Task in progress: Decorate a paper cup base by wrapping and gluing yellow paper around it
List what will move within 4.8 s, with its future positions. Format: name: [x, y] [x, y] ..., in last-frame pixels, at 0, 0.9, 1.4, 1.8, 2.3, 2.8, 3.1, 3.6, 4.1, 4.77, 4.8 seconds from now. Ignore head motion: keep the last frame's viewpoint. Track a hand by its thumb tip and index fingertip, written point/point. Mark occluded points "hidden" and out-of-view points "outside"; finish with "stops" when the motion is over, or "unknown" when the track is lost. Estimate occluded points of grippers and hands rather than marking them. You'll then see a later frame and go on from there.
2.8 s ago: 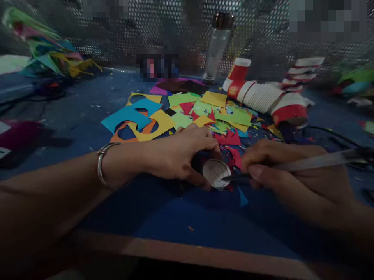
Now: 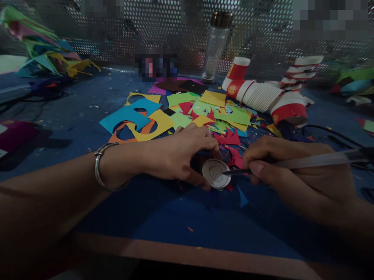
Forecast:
translucent pen with black tip: [301, 163] [297, 162] [300, 163] [296, 166] [298, 163] [297, 162] [295, 167] [296, 166] [297, 162] [296, 169] [296, 169]

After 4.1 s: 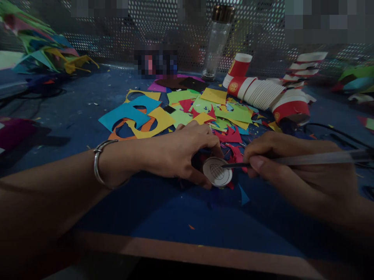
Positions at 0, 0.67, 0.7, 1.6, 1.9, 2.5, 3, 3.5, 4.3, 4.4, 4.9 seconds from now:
translucent pen with black tip: [299, 160] [298, 168] [298, 168] [303, 159] [298, 160] [291, 167] [293, 161] [292, 161] [294, 164] [293, 163] [286, 161]
right hand: [254, 155]/[248, 170] [249, 162]/[245, 178] [249, 162]/[246, 178] [256, 155]/[252, 171] [254, 156]/[252, 172] [248, 162]/[247, 179] [252, 158]/[248, 172] [253, 157]/[248, 171] [253, 160]/[251, 175] [253, 159]/[248, 174] [246, 157]/[241, 169]

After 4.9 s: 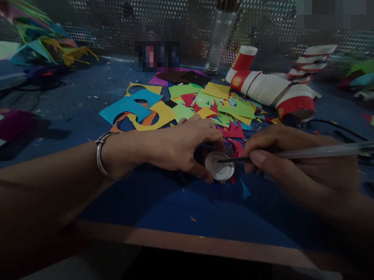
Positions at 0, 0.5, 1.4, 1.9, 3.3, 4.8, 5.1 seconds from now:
translucent pen with black tip: [298, 153] [294, 153] [296, 153] [301, 153] [315, 155] [305, 151] [302, 151]
right hand: [254, 150]/[249, 162] [250, 150]/[246, 160] [251, 149]/[247, 161] [254, 149]/[250, 162] [264, 153]/[261, 171] [252, 156]/[262, 179] [250, 157]/[258, 178]

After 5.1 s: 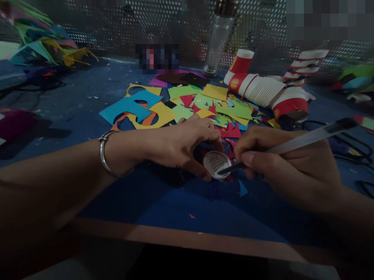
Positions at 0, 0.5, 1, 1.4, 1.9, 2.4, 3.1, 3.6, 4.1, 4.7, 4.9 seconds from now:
translucent pen with black tip: [289, 146] [288, 144] [276, 150] [285, 148] [282, 148] [277, 149] [286, 155] [286, 162] [281, 161] [288, 161] [291, 159]
right hand: [244, 153]/[251, 171] [242, 149]/[251, 168] [232, 153]/[235, 169] [238, 150]/[241, 167] [241, 148]/[244, 165] [237, 148]/[237, 162] [244, 152]/[241, 165] [243, 154]/[236, 166] [240, 152]/[235, 164] [244, 155]/[238, 166] [245, 153]/[239, 165]

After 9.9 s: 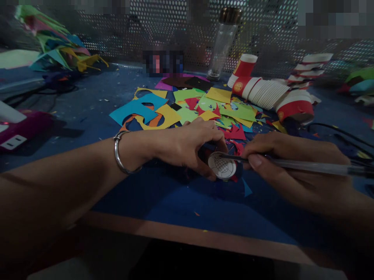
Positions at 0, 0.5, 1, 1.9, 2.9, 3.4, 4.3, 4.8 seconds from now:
translucent pen with black tip: [295, 164] [291, 167] [295, 170] [334, 151] [313, 157] [300, 158] [291, 165] [300, 166]
left hand: [214, 181]/[221, 155] [216, 181]/[222, 156] [215, 182]/[221, 157] [225, 187]/[224, 145] [224, 188]/[223, 158] [221, 186]/[222, 158] [219, 187]/[222, 158] [218, 187]/[222, 158]
right hand: [251, 156]/[244, 165] [247, 157]/[238, 167] [248, 161]/[238, 171] [289, 144]/[280, 156] [262, 152]/[260, 164] [254, 155]/[251, 166] [250, 156]/[246, 168] [254, 159]/[249, 173]

